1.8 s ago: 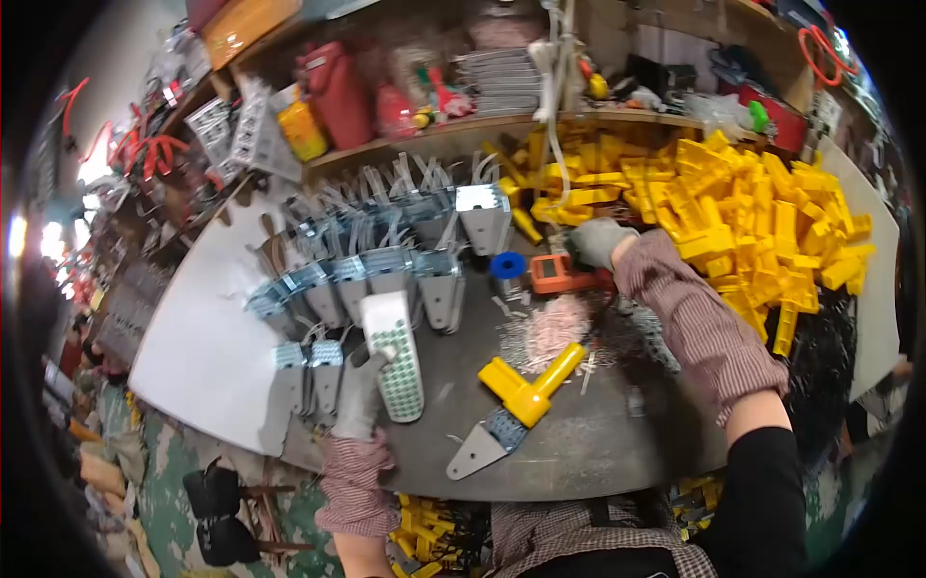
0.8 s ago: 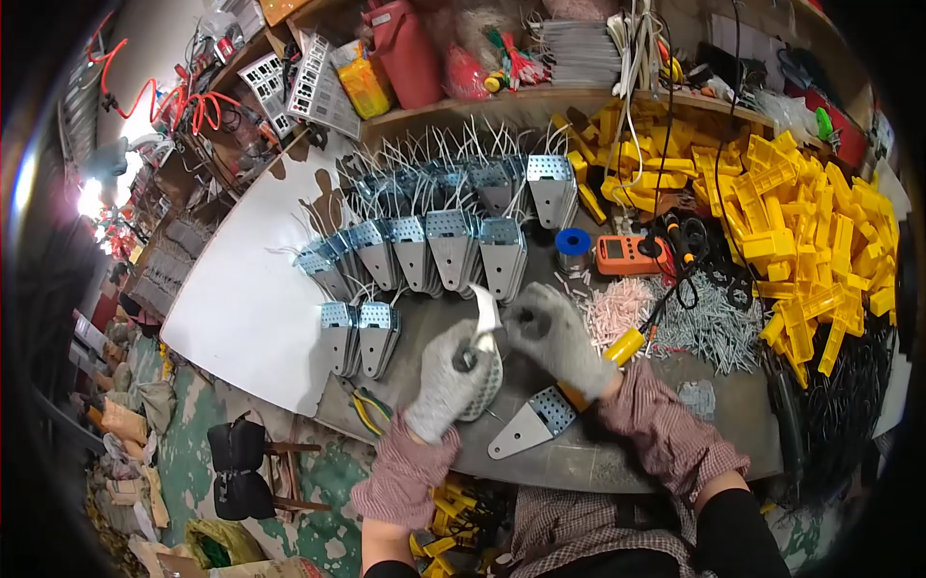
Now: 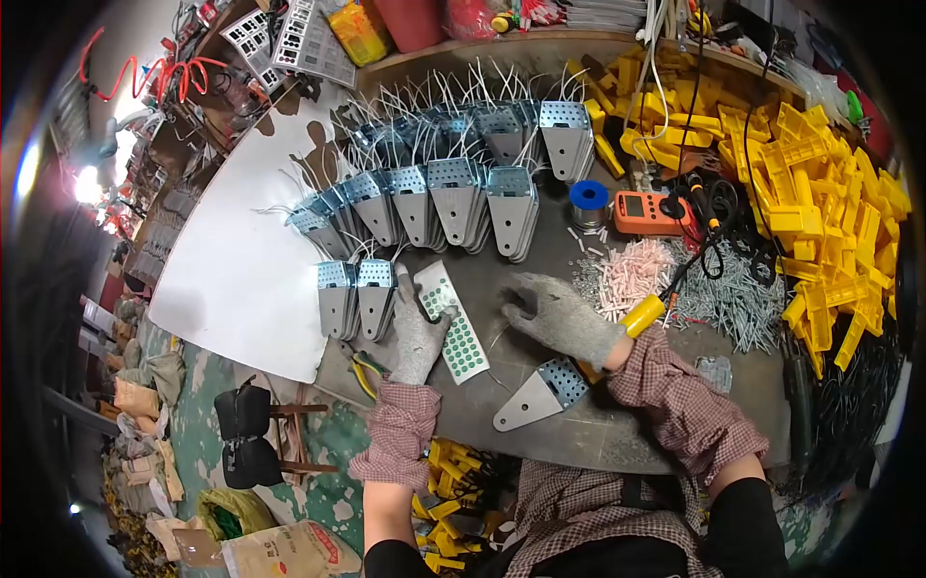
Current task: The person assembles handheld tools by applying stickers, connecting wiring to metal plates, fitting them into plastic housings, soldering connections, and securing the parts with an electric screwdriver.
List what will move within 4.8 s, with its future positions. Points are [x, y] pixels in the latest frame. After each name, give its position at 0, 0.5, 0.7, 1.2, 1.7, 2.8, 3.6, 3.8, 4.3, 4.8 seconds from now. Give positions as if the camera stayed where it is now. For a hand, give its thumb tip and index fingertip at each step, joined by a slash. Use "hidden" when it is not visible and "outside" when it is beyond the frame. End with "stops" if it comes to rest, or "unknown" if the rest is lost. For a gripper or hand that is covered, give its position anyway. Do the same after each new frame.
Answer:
sheet of green round stickers: [451, 324] [455, 322] [454, 320] [473, 302] [488, 314] [474, 301] stops
assembled yellow tool with metal plate: [579, 371] [579, 371] [579, 371] [579, 371] [579, 371] [579, 371] [422, 529] hidden hidden hidden
left hand: [452, 314]/[403, 264] [450, 309]/[406, 261] [452, 307]/[406, 259] [465, 290]/[421, 242] [483, 303]/[431, 252] [586, 403]/[575, 346] [464, 533]/[456, 525] [453, 527]/[447, 519] [496, 139]/[499, 107] [641, 439]/[663, 432]
right hand: [510, 308]/[509, 292] [486, 304]/[495, 283] [482, 302]/[485, 282] [477, 295]/[474, 269] [503, 290]/[504, 266] [648, 220]/[641, 211] [550, 535]/[528, 522] [559, 500]/[552, 491] [580, 470]/[565, 472] [628, 480]/[604, 465]

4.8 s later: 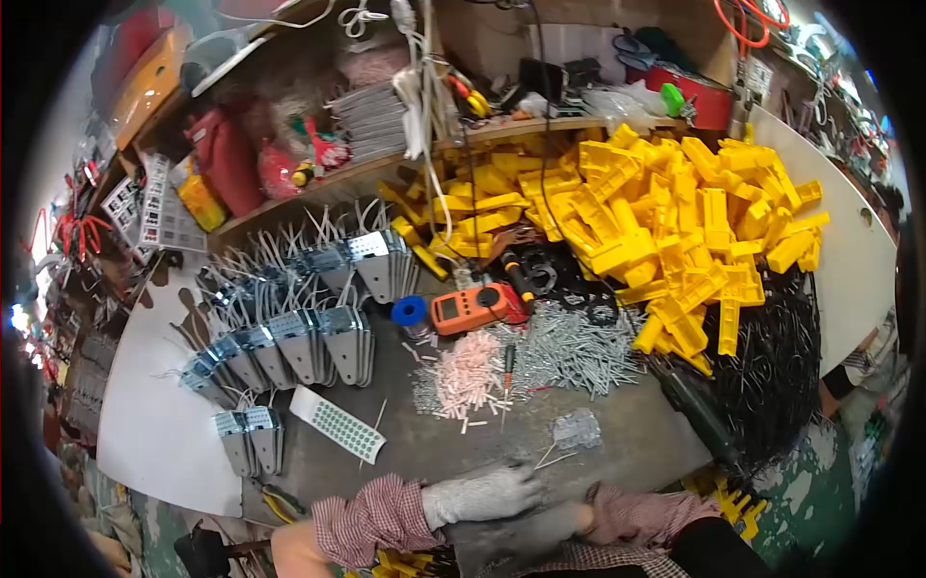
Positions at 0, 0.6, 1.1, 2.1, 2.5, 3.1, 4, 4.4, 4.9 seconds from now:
gray metal plate with wires: [499, 488] [487, 488] [487, 487] [476, 494] [470, 496] hidden hidden [482, 491] [476, 494]
yellow plastic housing: hidden hidden hidden [570, 466] [577, 469] [585, 482] [585, 472] [583, 447] [531, 454]
black ring spacer: hidden hidden [617, 400] [518, 479] [517, 475] hidden hidden [515, 474] hidden
left hand: [514, 504]/[536, 492] [548, 478]/[546, 454] [551, 464]/[545, 442] [525, 487]/[519, 450] [564, 380]/[570, 370] [604, 446]/[616, 435] [559, 487]/[584, 463] [522, 505]/[484, 446] [515, 496]/[499, 455]
right hand: [506, 543]/[485, 535] [590, 312]/[589, 304] [596, 403]/[596, 392] [597, 477]/[585, 452] [605, 383]/[595, 373] [611, 493]/[597, 483] [585, 506]/[575, 494] [599, 478]/[596, 453] [559, 472]/[543, 439]

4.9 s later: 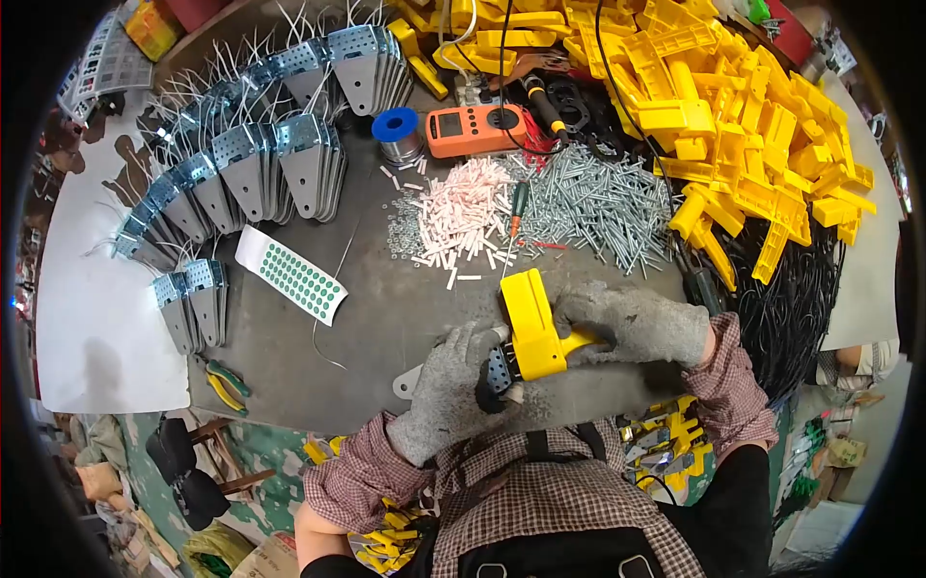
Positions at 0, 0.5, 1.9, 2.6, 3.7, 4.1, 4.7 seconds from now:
dark green electric screwdriver: [705, 289] [705, 289] [665, 300] [657, 295] [651, 300] [677, 315] [672, 328]
left hand: [512, 386]/[502, 330] [525, 398]/[504, 339] [524, 400]/[500, 335] [483, 373]/[468, 357] [486, 364]/[486, 346] [391, 266]/[380, 257] [429, 318]/[418, 307]
right hand: [575, 365]/[559, 316] [563, 375]/[556, 329] [712, 279]/[703, 251] [706, 276]/[691, 246] [715, 282]/[696, 267] [736, 307]/[723, 271] [725, 321]/[712, 284]

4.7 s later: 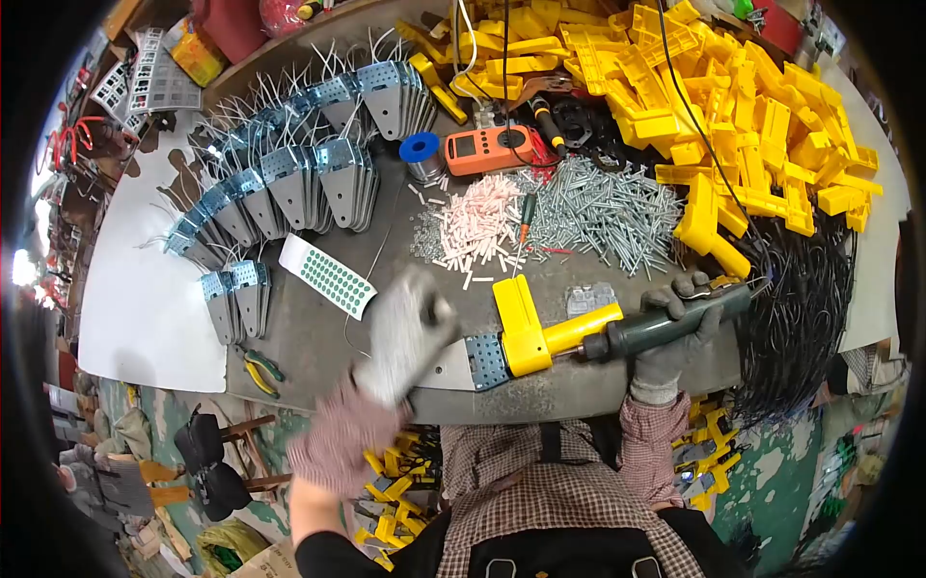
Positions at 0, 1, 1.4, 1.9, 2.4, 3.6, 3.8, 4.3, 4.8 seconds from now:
gray metal plate with wires: [462, 364] [453, 362] [455, 363] [460, 369] [480, 363] [495, 350] [496, 349] [469, 363] [470, 367]
yellow plastic housing: [534, 334] [532, 330] [533, 329] [533, 326] [558, 357] [530, 354] stops
dark green electric screwdriver: [667, 321] [657, 325] [664, 330] [665, 294] [704, 305] stops
left hand: [443, 310]/[433, 300] [501, 380]/[492, 371] [503, 379]/[493, 369] [490, 383]/[463, 342] [487, 290]/[480, 280] [497, 355]/[501, 317] [497, 329]/[499, 309] [472, 341]/[474, 323] [478, 350]/[478, 326]
right hand: [719, 310]/[705, 276] [714, 311]/[685, 292] [718, 317]/[693, 299] [666, 325]/[676, 275] [600, 360]/[571, 341] [837, 235]/[836, 226] [769, 248]/[762, 237] [633, 190]/[628, 172] [641, 181]/[627, 153]

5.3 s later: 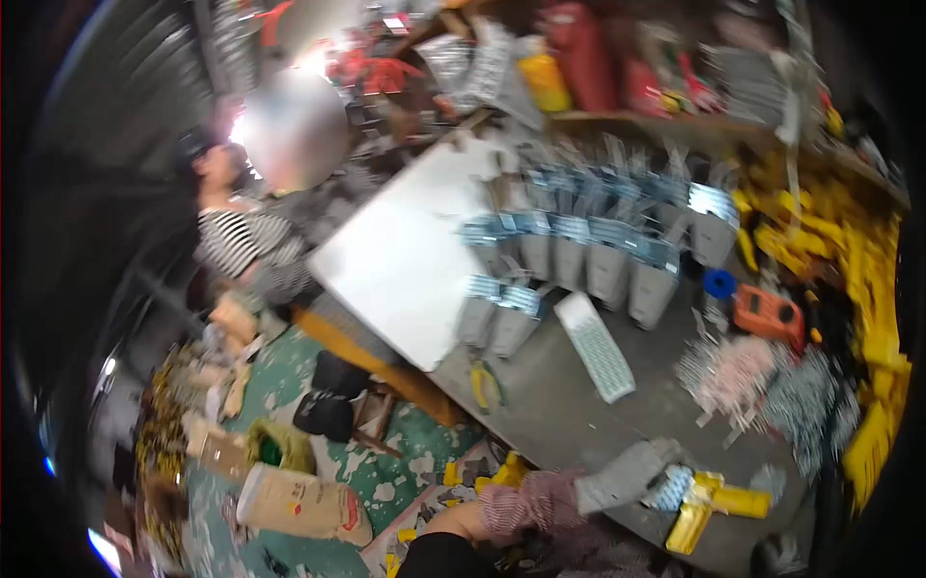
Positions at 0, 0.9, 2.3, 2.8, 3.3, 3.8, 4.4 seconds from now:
black power cord: hidden [825, 422] [818, 442] stops
left hand: [665, 476]/[680, 457] [735, 408]/[738, 399] [737, 430]/[746, 416] [735, 428]/[742, 417] stops
right hand: [765, 554]/[770, 540] [760, 428]/[759, 420] [739, 454]/[756, 429] [748, 438]/[756, 429] [747, 441]/[755, 430] [741, 448]/[755, 427] [752, 438]/[757, 425]

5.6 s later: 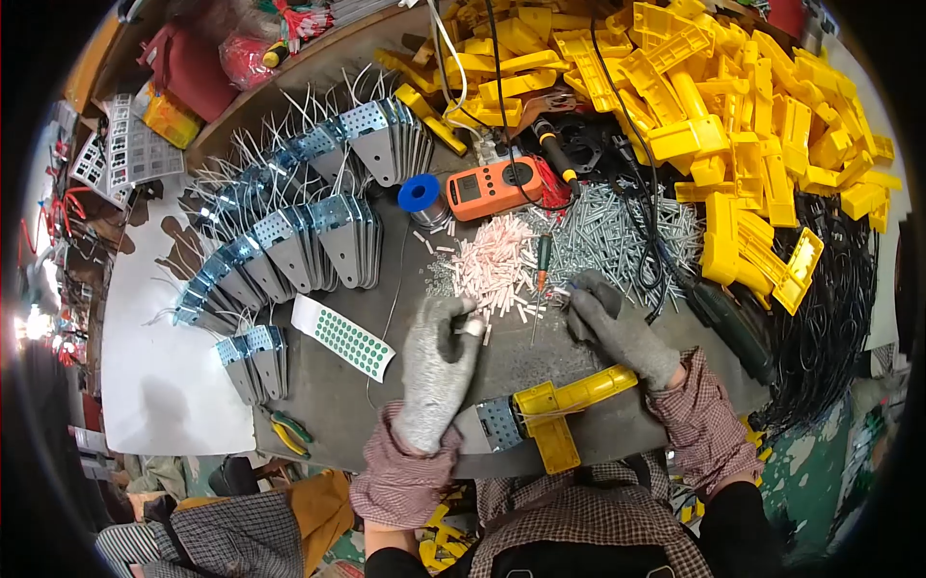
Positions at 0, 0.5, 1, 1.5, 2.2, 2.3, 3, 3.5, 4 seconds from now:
black power cord: [655, 279] [655, 285] [653, 286] [650, 290] [644, 290] [644, 289] [657, 259] [661, 268] [657, 256]
short red wire: [578, 294] [578, 294] [578, 294] [578, 294] [578, 294] [578, 294] [578, 294] [573, 310] [566, 330]
small white insulating sleeve: [561, 292] [550, 358] [550, 358] [550, 358] hidden hidden hidden hidden hidden
small white insulating sleeve: hidden hidden [511, 333] [523, 343] [527, 331] [539, 333] hidden hidden hidden
left hand: [480, 323]/[467, 305] [487, 339]/[484, 322] [511, 341]/[511, 323] [533, 348]/[531, 333] [527, 345]/[517, 321] [530, 342]/[525, 324] [411, 370]/[420, 365] [571, 291]/[572, 267] [558, 342]/[558, 336]
right hand: [568, 300]/[562, 299] [557, 336]/[549, 333] [553, 346]/[550, 340] [555, 347]/[546, 333] [560, 352]/[532, 319] [557, 350]/[534, 314] [601, 292]/[584, 292] [582, 335]/[583, 338] [603, 283]/[595, 285]

